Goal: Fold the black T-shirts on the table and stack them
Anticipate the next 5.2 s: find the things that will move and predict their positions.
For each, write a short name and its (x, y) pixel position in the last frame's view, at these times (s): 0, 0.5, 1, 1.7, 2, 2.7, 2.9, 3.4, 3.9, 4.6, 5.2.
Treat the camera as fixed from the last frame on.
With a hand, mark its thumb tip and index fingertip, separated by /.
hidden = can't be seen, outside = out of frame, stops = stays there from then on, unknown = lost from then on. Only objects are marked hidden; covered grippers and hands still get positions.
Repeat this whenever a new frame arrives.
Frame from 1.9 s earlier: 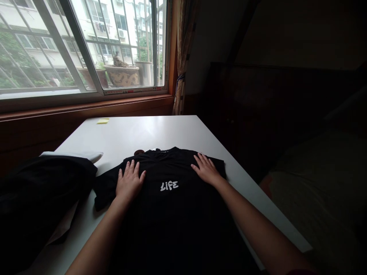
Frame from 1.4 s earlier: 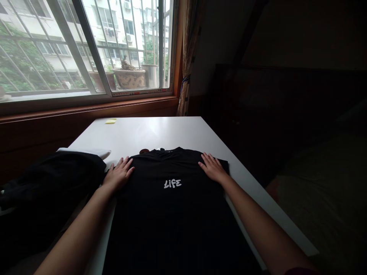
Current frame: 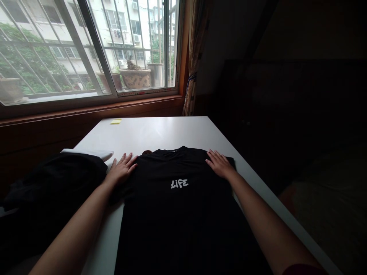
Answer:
black T-shirt with white lettering: (183, 215) (184, 218) (184, 219) (181, 222) (181, 219) (173, 229) (170, 226) (168, 223) (169, 221) (172, 222) (178, 222)
left hand: (136, 165)/(137, 156) (141, 167)/(142, 159) (128, 206)/(131, 188) (116, 190)/(123, 180) (121, 186)/(124, 177) (112, 188)/(116, 175) (110, 190)/(119, 179) (112, 192)/(123, 182) (128, 192)/(134, 184) (128, 191)/(134, 183) (126, 191)/(132, 180)
right hand: (207, 160)/(207, 152) (207, 160)/(208, 152) (207, 160)/(208, 152) (120, 226)/(118, 206) (120, 234)/(117, 211) (139, 187)/(136, 178) (134, 182)/(133, 173) (133, 176)/(133, 166) (132, 176)/(134, 167) (143, 177)/(141, 173) (201, 177)/(196, 170)

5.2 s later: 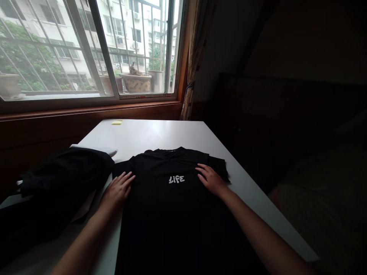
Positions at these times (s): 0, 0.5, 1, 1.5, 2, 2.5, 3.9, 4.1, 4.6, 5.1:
black T-shirt with white lettering: (179, 212) (177, 210) (176, 209) (172, 199) (169, 188) (168, 186) (169, 194) (169, 193) (170, 192) (171, 191)
left hand: (130, 186)/(135, 177) (136, 184)/(141, 172) (137, 180)/(137, 171) (136, 166)/(135, 159) (135, 156)/(134, 150) (136, 154)/(135, 147) (152, 247)/(160, 235) (175, 257)/(183, 248) (190, 268)/(195, 261) (164, 231)/(169, 212)
right hand: (199, 174)/(195, 168) (197, 177)/(194, 169) (200, 175)/(197, 167) (193, 163)/(192, 157) (189, 154)/(188, 148) (188, 152)/(187, 147) (227, 211)/(229, 212) (231, 213)/(233, 217) (232, 216)/(233, 220) (212, 209)/(205, 198)

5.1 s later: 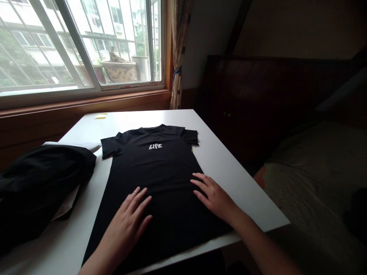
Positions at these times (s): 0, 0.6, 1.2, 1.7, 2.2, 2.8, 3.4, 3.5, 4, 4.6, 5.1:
black T-shirt with white lettering: (156, 180) (156, 178) (155, 171) (152, 168) (151, 168) (150, 169) (151, 171) (151, 170) (153, 170) (153, 170) (156, 169)
left hand: (150, 217)/(154, 200) (135, 189)/(136, 175) (131, 163)/(128, 155) (127, 167)/(129, 161) (133, 230)/(137, 220) (136, 222)/(142, 216) (131, 226)/(136, 224) (131, 226)/(136, 224) (137, 228)/(141, 233) (154, 199)/(156, 202) (201, 171)/(200, 173)
right hand: (196, 192)/(190, 182) (185, 181)/(182, 167) (182, 159)/(182, 150) (184, 161)/(182, 157) (183, 217)/(181, 210) (187, 212)/(182, 212) (202, 201)/(194, 198) (207, 199)/(200, 196) (223, 200)/(214, 196) (225, 201)/(217, 196) (229, 206)/(222, 202)

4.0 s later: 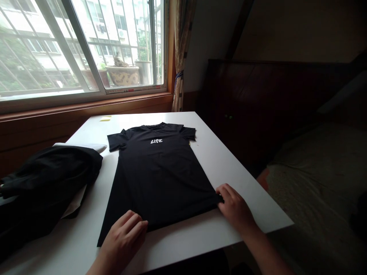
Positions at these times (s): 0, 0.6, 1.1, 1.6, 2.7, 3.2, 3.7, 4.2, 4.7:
left hand: (143, 226)/(147, 231) (159, 198)/(161, 201) (204, 172)/(203, 174) (208, 173)/(203, 175) (210, 171)/(207, 172) stops
right hand: (226, 200)/(217, 196) (228, 201)/(220, 196) (232, 206)/(225, 202) (233, 206)/(226, 204) (228, 204)/(226, 206) (227, 208)/(227, 211) (232, 207)/(230, 210) (229, 204)/(226, 206) (231, 206)/(229, 209)

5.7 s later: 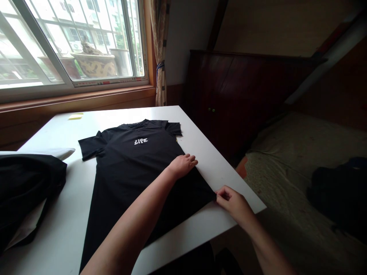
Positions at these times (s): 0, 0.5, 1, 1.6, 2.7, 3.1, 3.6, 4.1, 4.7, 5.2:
left hand: (193, 165)/(194, 166) (194, 163)/(193, 165) (194, 164)/(193, 165) (196, 171)/(194, 170) (202, 192)/(208, 183) (201, 190)/(206, 184) (204, 191)/(209, 184) (203, 178)/(200, 179) (207, 175)/(202, 176) (207, 172)/(204, 173)
right hand: (218, 197)/(219, 199) (220, 197)/(215, 198) (211, 191)/(211, 193) (214, 191)/(211, 191) (215, 194)/(214, 197) (217, 193)/(217, 193) (217, 195)/(217, 198) (219, 195)/(217, 197) (220, 192)/(218, 193) (212, 184)/(212, 187)

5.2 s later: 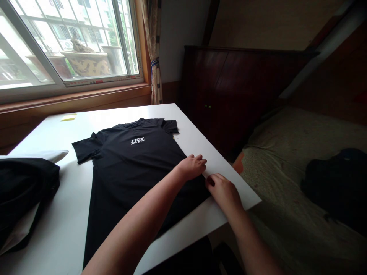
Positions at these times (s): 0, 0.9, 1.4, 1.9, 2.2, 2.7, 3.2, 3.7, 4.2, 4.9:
left hand: (203, 168)/(200, 170) (203, 170)/(201, 171) (198, 169)/(197, 171) (199, 183)/(201, 172) (203, 189)/(206, 177) (204, 190)/(207, 178) (202, 183)/(206, 177) (204, 174)/(203, 176) (206, 172)/(203, 170) (206, 171)/(204, 169)
right hand: (209, 181)/(209, 183) (214, 185)/(209, 184) (214, 185)/(211, 188) (216, 188)/(215, 191) (216, 189)/(216, 192) (219, 189)/(218, 193) (219, 189)/(218, 193) (222, 191)/(222, 193) (223, 188)/(219, 187) (216, 183)/(209, 180)

